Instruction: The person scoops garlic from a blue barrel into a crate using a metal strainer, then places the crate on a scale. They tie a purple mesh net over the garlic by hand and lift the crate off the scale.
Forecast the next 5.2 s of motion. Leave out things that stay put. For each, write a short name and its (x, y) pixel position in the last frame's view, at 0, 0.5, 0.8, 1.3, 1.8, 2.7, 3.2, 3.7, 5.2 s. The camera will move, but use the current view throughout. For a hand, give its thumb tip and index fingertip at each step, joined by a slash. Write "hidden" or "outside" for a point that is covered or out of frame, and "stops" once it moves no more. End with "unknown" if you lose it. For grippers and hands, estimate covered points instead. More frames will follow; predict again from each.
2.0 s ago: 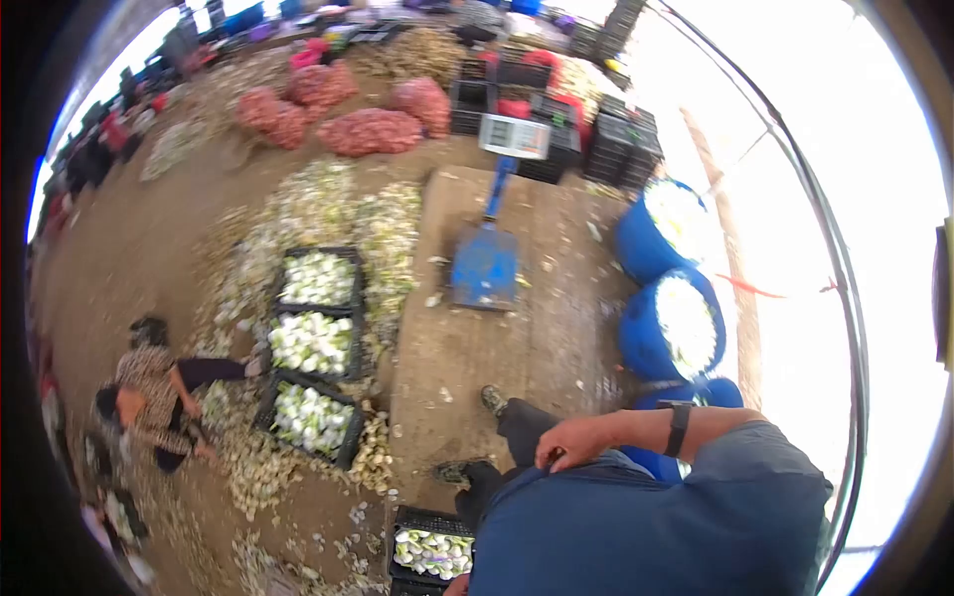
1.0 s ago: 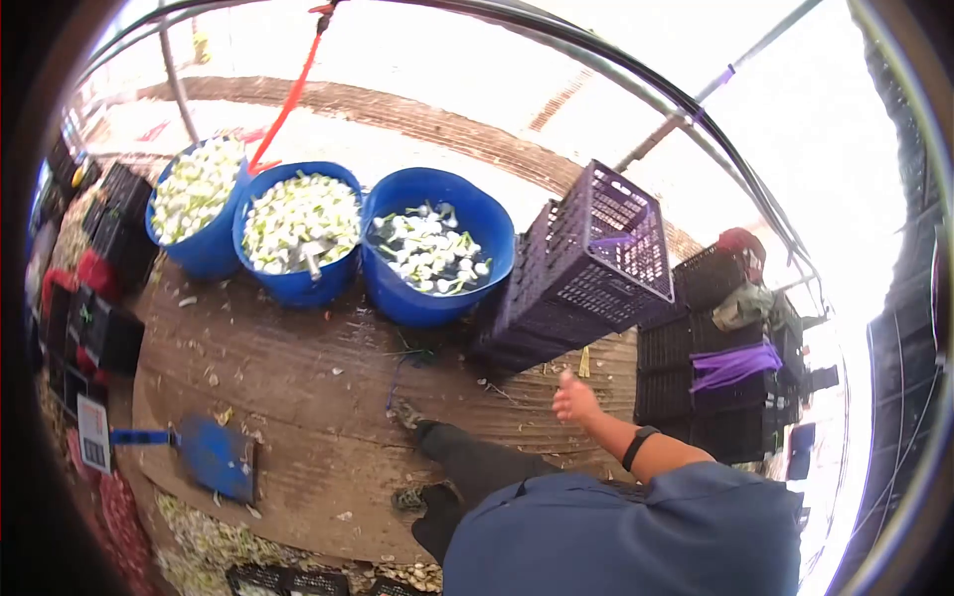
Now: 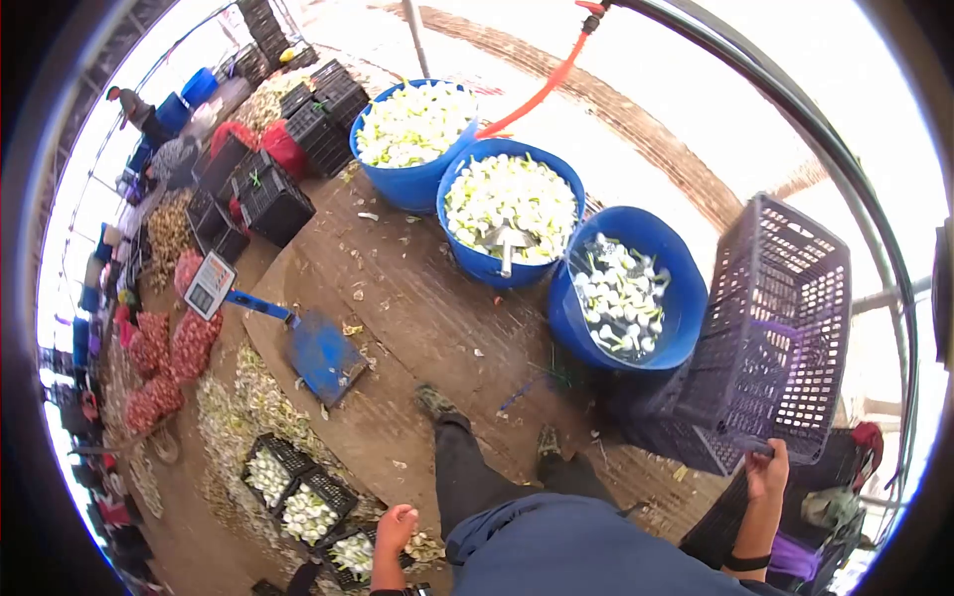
purple plastic crate: (772, 331) (435, 271) (392, 279) (411, 287) stops
metal strainer with long handle: (508, 240) (508, 240) (508, 240) (507, 241) (526, 231) (514, 240) (507, 226) (525, 231) (450, 267)
batch of white garlic bulbs: hidden hidden hidden hidden hidden (508, 230) (504, 222) (520, 228) (407, 289)
left hand: (414, 512)/(410, 508) (363, 368)/(365, 369) (403, 399)/(390, 397) (419, 393)/(411, 393) (423, 385)/(415, 386) (430, 381)/(422, 386) (430, 377)/(421, 382) (427, 376)/(419, 379) (402, 392)/(394, 391)
right hand: (771, 441)/(767, 438) (475, 307)/(476, 310) (413, 293)/(415, 295) (474, 260)/(479, 246) (532, 238)/(535, 234) (504, 243)/(508, 244) (500, 238)/(504, 241) (525, 246)/(529, 248) (447, 295)/(455, 286)

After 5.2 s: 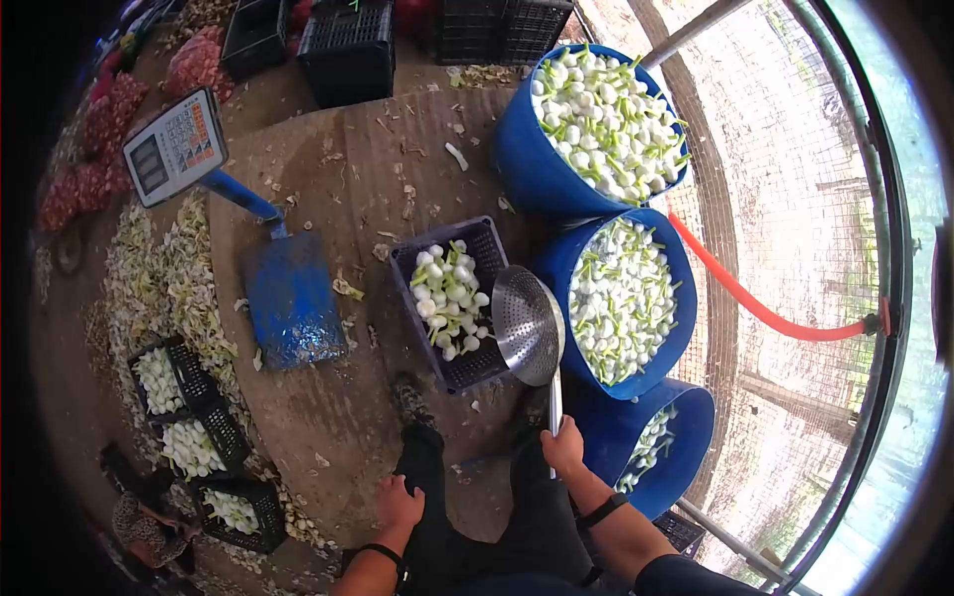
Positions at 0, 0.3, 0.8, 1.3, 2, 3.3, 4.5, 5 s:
metal strainer with long handle: (526, 325) (603, 318) (651, 315) (616, 288) (666, 309) (667, 342) (621, 338) (657, 351)
left hand: (416, 490)/(401, 476) (423, 485)/(408, 472) (451, 486)/(436, 476) (467, 481)/(449, 474) (464, 482)/(448, 471) (465, 291)/(440, 277) (479, 334)/(472, 316) (488, 369)/(481, 353)
right hand: (549, 431)/(561, 422) (605, 445)/(609, 443) (644, 388)/(647, 393) (607, 347)/(608, 355) (662, 415)/(662, 411) (640, 440)/(637, 434) (632, 404)/(628, 406) (643, 422)/(649, 424)

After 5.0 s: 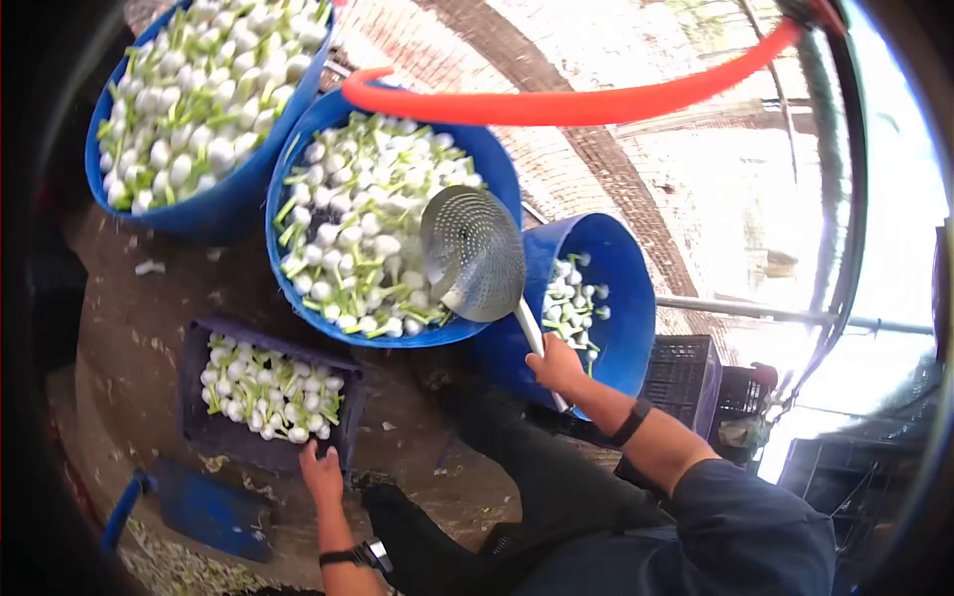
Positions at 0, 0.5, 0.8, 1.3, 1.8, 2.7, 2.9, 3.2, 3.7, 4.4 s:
metal strainer with long handle: (473, 253) (655, 279) (650, 315) (569, 320) (567, 284) (613, 304) (631, 310) (627, 323) (340, 409) (256, 362)
left hand: (332, 451)/(313, 442) (343, 544)/(323, 533) (362, 574)/(345, 565) (414, 583)/(417, 587) (453, 582)/(439, 585) (443, 580)/(424, 583) (433, 584)/(414, 585) (434, 592)/(412, 592) outside outside
right hand: (529, 356)/(541, 347) (645, 417)/(656, 403) (652, 390)/(655, 395) (578, 373)/(582, 378) (571, 339)/(573, 342) (623, 383)/(618, 383) (643, 395)/(639, 393) (655, 423)/(653, 418) (457, 498)/(458, 475) (415, 510)/(419, 494)

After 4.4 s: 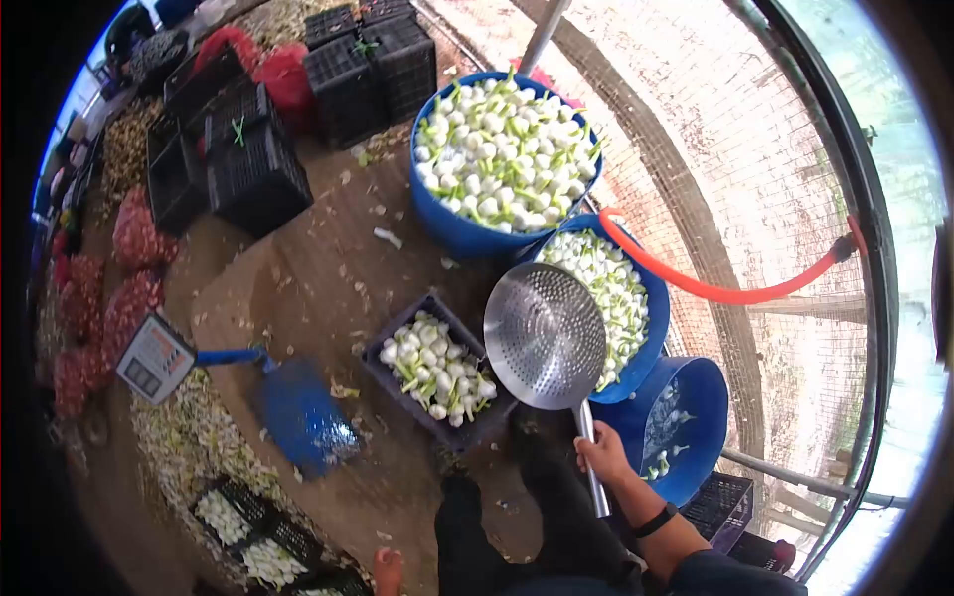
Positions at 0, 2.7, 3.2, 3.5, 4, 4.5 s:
metal strainer with long handle: (544, 335) hidden hidden hidden (554, 201) (500, 345)

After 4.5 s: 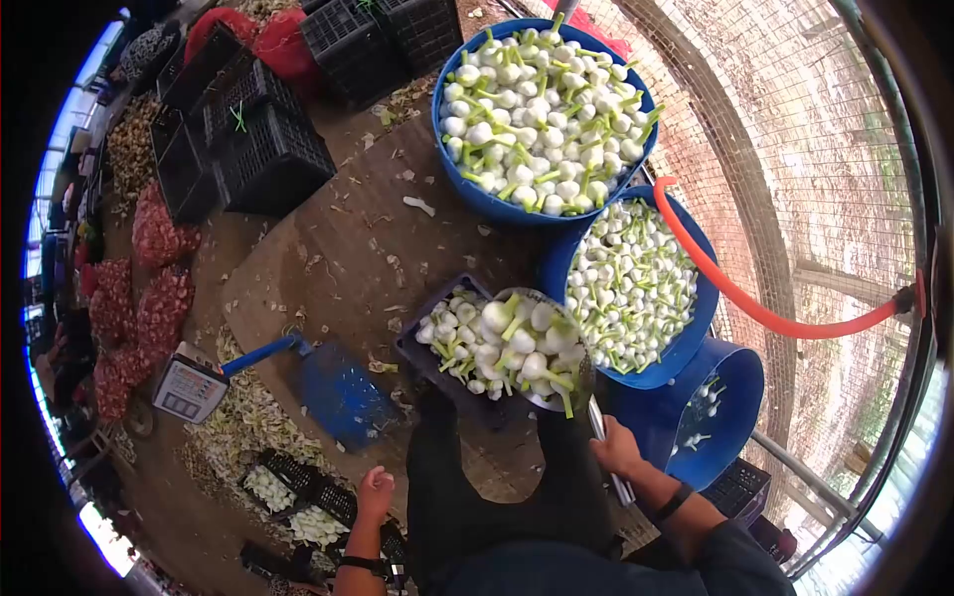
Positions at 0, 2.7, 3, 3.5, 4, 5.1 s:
metal strainer with long handle: (540, 350) (579, 148) (604, 202) (532, 344) (528, 389) (564, 158)
left hand: (389, 477)/(383, 468) (396, 491)/(396, 489) (425, 514)/(419, 512) (432, 542)/(427, 538) (417, 556)/(417, 552) (444, 559)/(448, 555)
right hand: (593, 443)/(601, 426) (593, 250)/(595, 252) (643, 323)/(642, 318) (583, 427)/(591, 416) (572, 455)/(584, 445) (593, 211)/(598, 216)

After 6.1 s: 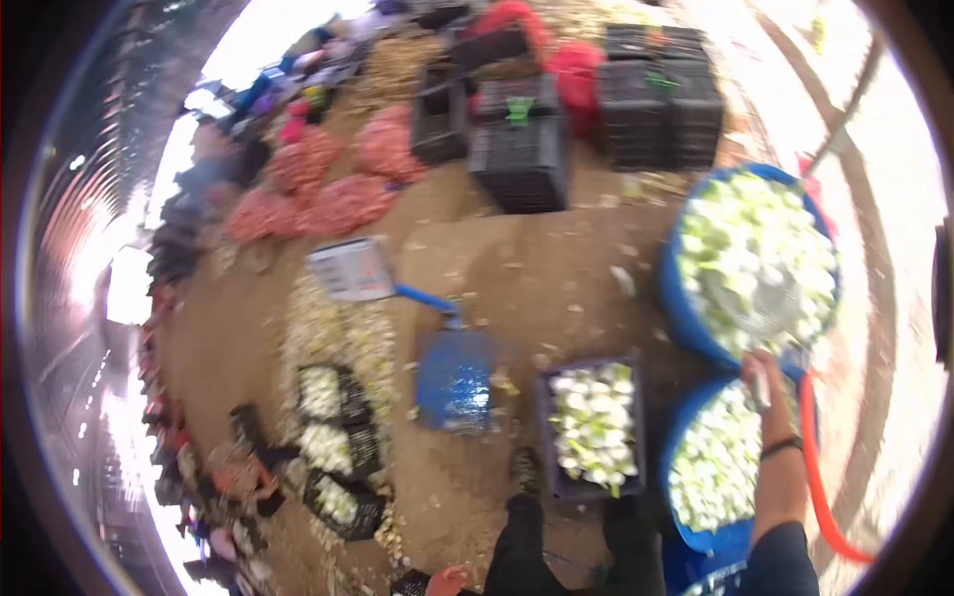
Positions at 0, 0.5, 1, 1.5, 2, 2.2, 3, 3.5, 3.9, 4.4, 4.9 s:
metal strainer with long handle: (760, 295) (803, 303) (720, 418) (597, 455) (599, 501) (619, 515) (603, 516) (600, 518) (728, 517) (705, 482) (706, 485)
left hand: (464, 575)/(461, 565) (463, 567)/(458, 560) (449, 565)/(450, 559) (391, 542)/(394, 538) (408, 559)/(411, 554) (409, 556)/(412, 551) (414, 548)/(416, 542) (420, 541)/(422, 535) (431, 519)/(434, 512) (434, 546)/(433, 541) (495, 566)/(490, 555)
right hand: (755, 347)/(754, 359) (788, 401)/(781, 396) (709, 538)/(706, 528) (592, 530)/(599, 527) (587, 572)/(602, 570) (595, 586)/(607, 583) (584, 587)/(600, 583) (578, 590)/(588, 585) outside/(668, 595) (676, 530)/(693, 528) (682, 525)/(698, 530)

